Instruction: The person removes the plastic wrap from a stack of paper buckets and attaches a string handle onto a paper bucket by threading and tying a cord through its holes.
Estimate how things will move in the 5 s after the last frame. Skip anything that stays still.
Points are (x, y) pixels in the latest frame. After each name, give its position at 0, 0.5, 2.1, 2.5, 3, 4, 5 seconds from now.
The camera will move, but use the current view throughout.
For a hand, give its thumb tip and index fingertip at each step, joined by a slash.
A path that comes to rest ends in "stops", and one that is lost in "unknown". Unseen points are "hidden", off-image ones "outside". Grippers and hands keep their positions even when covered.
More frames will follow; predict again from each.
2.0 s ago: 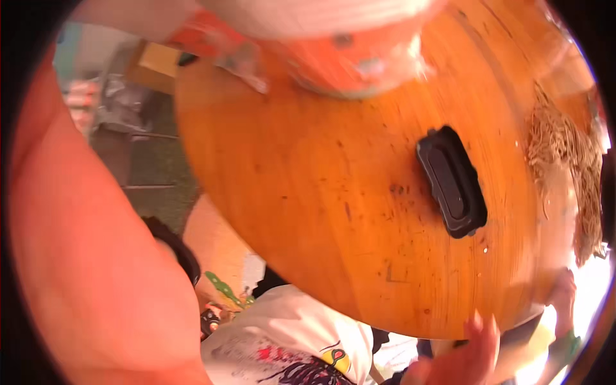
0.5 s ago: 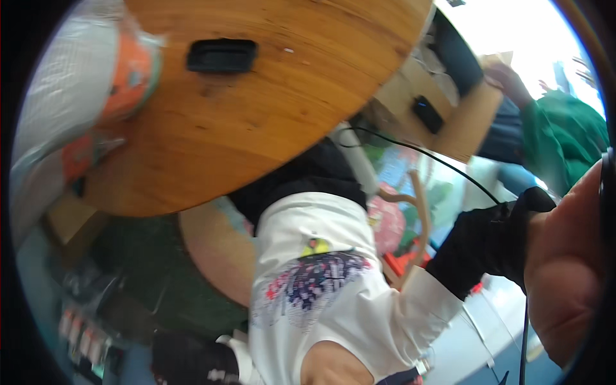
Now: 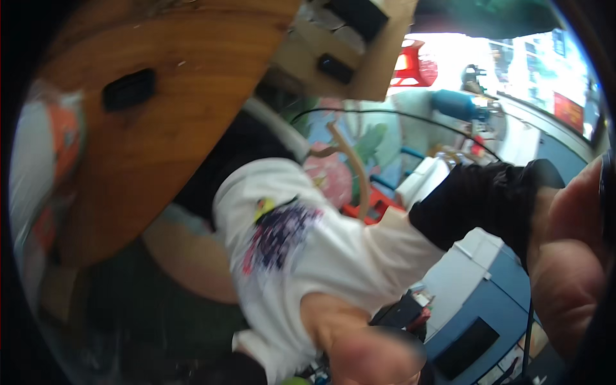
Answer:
small black plastic case: (129, 90) (129, 90) (129, 90) (129, 90) (129, 90) (129, 90) (91, 52)
left hand: (366, 384)/outside outside outside (56, 261)/(38, 290) (56, 141)/(27, 186) (98, 85)/(81, 78) unknown

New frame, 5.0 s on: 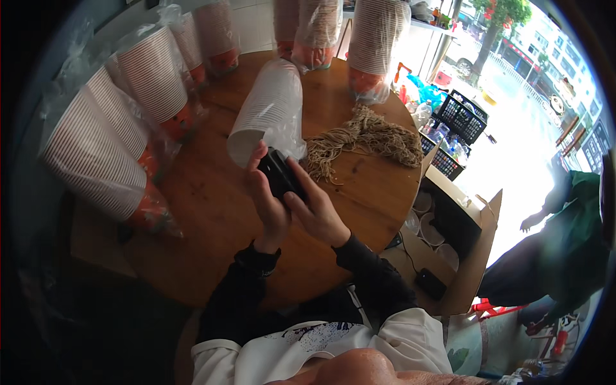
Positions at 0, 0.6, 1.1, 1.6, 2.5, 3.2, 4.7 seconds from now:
small black plastic case: (280, 175) (394, 113) stops
stack of paper buckets: (268, 111) (268, 111) (265, 118) (269, 128) (278, 124) (250, 125) (258, 127)
clear plastic wrap: (272, 116) (272, 116) (269, 127) (270, 142) (283, 147) (239, 156) (261, 167)
left hand: (252, 173)/(263, 148) (231, 143)/(225, 126) (268, 180)/(263, 173) (269, 199)/(262, 188) (255, 184)/(265, 192) (215, 188)/(216, 180) (213, 194)/(216, 181)
right hand: (284, 198)/(292, 159) (391, 116)/(403, 109) (304, 174)/(300, 156) (277, 196)/(279, 200) (273, 183)/(273, 188) (282, 205)/(281, 218) (313, 164)/(308, 165)

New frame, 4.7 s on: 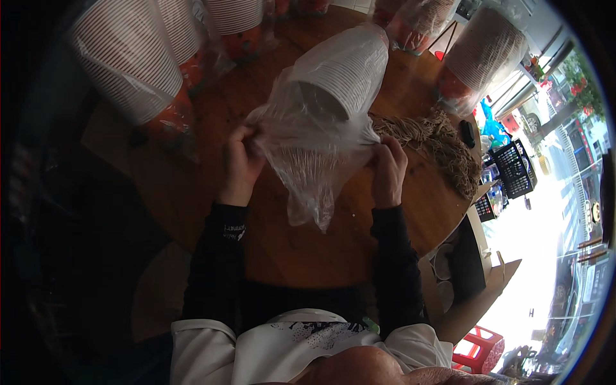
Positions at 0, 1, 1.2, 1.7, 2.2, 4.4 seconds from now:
stack of paper buckets: (337, 77) (344, 86) (327, 81) (338, 43) (320, 44) (273, 91)
clear plastic wrap: (320, 120) (325, 122) (316, 116) (335, 66) (332, 7) (427, 71)
left hand: (254, 128)/(264, 115) (308, 47)/(317, 62) (275, 61)/(295, 67) outside/(301, 10) outside (344, 158)/(310, 72)
right hand: (380, 145)/(374, 143) (395, 79)/(372, 84) (382, 63)/(358, 66) (397, 22)/(374, 15) outside (330, 99)/(331, 72)

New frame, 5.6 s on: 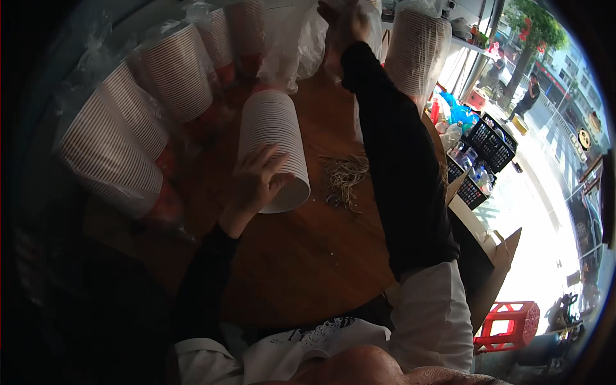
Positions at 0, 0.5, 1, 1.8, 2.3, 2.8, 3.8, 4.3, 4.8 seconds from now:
stack of paper buckets: (272, 149) (251, 135) (251, 135) (251, 135) (251, 135) (254, 135) (255, 137) (251, 142) (247, 138)
clear plastic wrap: (300, 43) (364, 132) (399, 234) (348, 166) (331, 106) (305, 92) stops
left hand: (291, 178)/(285, 155) (265, 163)/(225, 99) (390, 265)/(396, 225) (364, 227)/(358, 192) (320, 109)/(315, 86) (280, 132)/(282, 119) (236, 181)/(232, 180) (236, 186)/(230, 178) (245, 196)/(240, 186)
right hand: (344, 0)/outside (398, 196)/(408, 177) (403, 242)/(401, 231) (360, 194)/(355, 184) (404, 167)/(404, 147) (349, 190)/(345, 185) (291, 165)/(299, 165) (288, 167)/(293, 163) (278, 173)/(291, 141)

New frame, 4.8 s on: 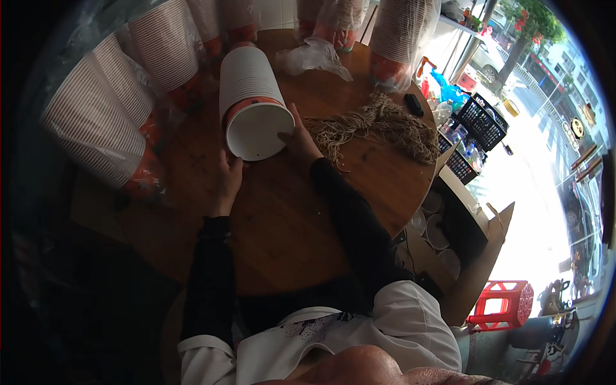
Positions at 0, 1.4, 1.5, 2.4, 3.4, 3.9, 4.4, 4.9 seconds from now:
orange paper bucket: (258, 127) (275, 150) (279, 149) (283, 146) (253, 146) (262, 147) (262, 148) (264, 152)
left hand: (241, 152)/(238, 142) (284, 203)/(290, 188) (276, 198)/(282, 186) (268, 185)/(273, 196) (286, 174)/(276, 156) (282, 190)/(279, 175) (285, 192)/(283, 176) (279, 180)/(283, 171)
right hand: (277, 131)/(293, 100) (293, 199)/(291, 194) (291, 196)/(288, 192) (281, 196)/(279, 189) (292, 166)/(290, 163) (286, 174)/(288, 168) stops

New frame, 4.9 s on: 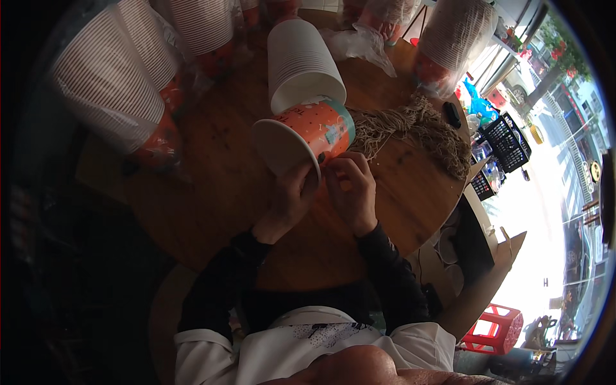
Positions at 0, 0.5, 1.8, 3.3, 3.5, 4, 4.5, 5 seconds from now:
orange paper bucket: (305, 138) (299, 140) (301, 146) (303, 122) (297, 125) (292, 129) (290, 134) (299, 132)
thin twine cord: hidden hidden (325, 190) (314, 176) (308, 180) (310, 186) (298, 206) (311, 202)
left hand: (316, 171)/(322, 162) (315, 175)/(316, 167) (321, 181)/(319, 170) (315, 176)/(322, 163) (310, 174)/(320, 168) (300, 179)/(309, 171) (275, 197)/(278, 193) (312, 179)/(318, 180)
right hand: (329, 169)/(330, 164) (324, 173)/(326, 167) (336, 180)/(328, 166) (325, 185)/(321, 179) (323, 187)/(319, 179) (321, 174)/(319, 169) (298, 189)/(295, 184) (322, 188)/(319, 183)

